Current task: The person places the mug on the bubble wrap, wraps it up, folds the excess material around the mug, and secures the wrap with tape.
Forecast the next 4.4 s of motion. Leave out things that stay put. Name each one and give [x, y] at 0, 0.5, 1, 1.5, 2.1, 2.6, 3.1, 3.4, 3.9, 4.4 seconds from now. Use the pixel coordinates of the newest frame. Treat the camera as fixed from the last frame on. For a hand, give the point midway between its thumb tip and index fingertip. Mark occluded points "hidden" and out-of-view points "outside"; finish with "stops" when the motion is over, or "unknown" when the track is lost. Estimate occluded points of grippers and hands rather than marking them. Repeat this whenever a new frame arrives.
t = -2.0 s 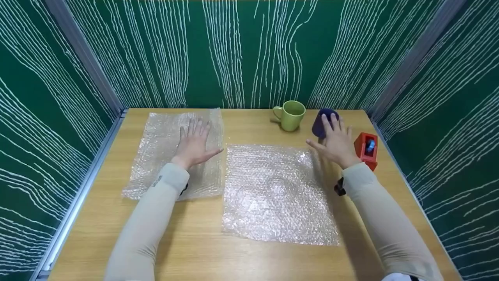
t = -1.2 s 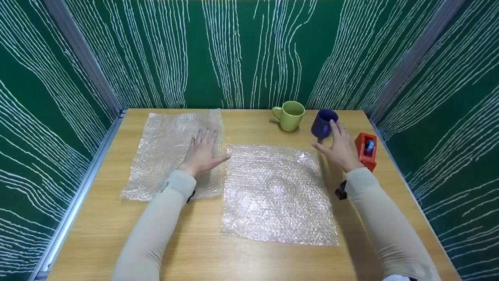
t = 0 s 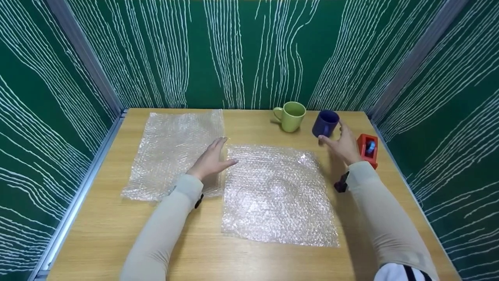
left hand: [241, 147] [243, 153] [244, 157] [243, 158] [240, 154] [240, 159] stops
right hand: [340, 126] [336, 131] [327, 143] [322, 152] [321, 154] [323, 147] [332, 133] [335, 128] stops

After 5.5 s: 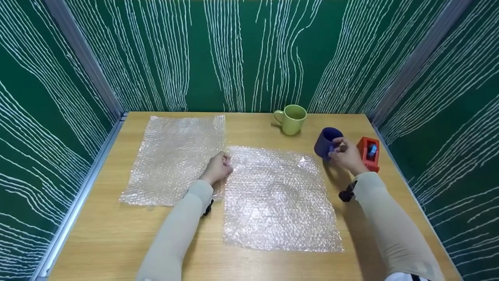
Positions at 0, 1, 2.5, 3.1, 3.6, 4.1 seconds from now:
dark blue mug: [327, 143] [328, 144] [307, 146] [292, 160] [280, 173] [275, 180]
right hand: [341, 146] [343, 134] [320, 139] [303, 154] [293, 167] [287, 175]

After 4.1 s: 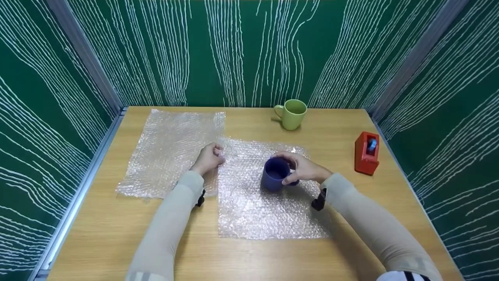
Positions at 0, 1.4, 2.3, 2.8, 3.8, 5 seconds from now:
left hand: [232, 154] [237, 146] [247, 139] [258, 140] [281, 154] [280, 165]
right hand: [287, 169] [287, 168] [288, 168] [288, 169] [292, 158] [299, 164]

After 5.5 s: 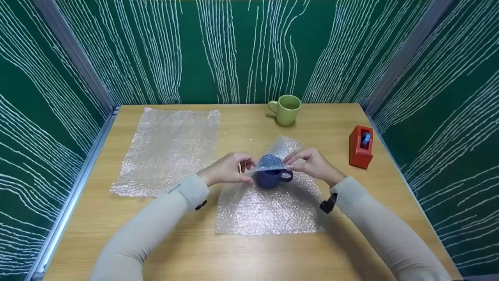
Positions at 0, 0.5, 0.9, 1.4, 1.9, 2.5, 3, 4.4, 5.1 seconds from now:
dark blue mug: [269, 172] [269, 172] [269, 172] [269, 172] [269, 172] [269, 172] [269, 172] [258, 168] [255, 166]
left hand: [263, 174] [257, 179] [266, 176] [277, 155] [281, 159] [279, 160] [274, 157] [264, 154] [261, 151]
right hand: [297, 165] [297, 169] [296, 172] [296, 173] [300, 170] [298, 168] [297, 172] [286, 166] [298, 182]

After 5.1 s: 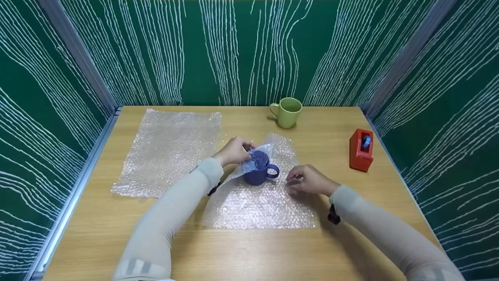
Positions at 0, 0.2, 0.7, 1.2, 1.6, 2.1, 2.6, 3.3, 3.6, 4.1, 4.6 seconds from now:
clear bubble wrap sheet: [260, 187] [259, 187] [259, 187] [259, 187] [256, 186] [254, 183] [250, 181] [248, 180] stops
right hand: [298, 184] [303, 191] [310, 197] [310, 200] [306, 188] [301, 174] [293, 168] [283, 156] [280, 153] [277, 152] [278, 150]

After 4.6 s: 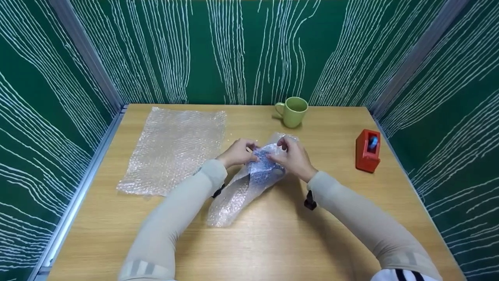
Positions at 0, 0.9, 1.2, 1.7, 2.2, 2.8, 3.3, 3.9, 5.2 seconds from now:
clear bubble wrap sheet: [253, 178] [254, 178] [255, 179] [261, 182] stops
right hand: [283, 150] [282, 153] [280, 154] [278, 153] [289, 148] [291, 149] [287, 150] [283, 152] [296, 138]

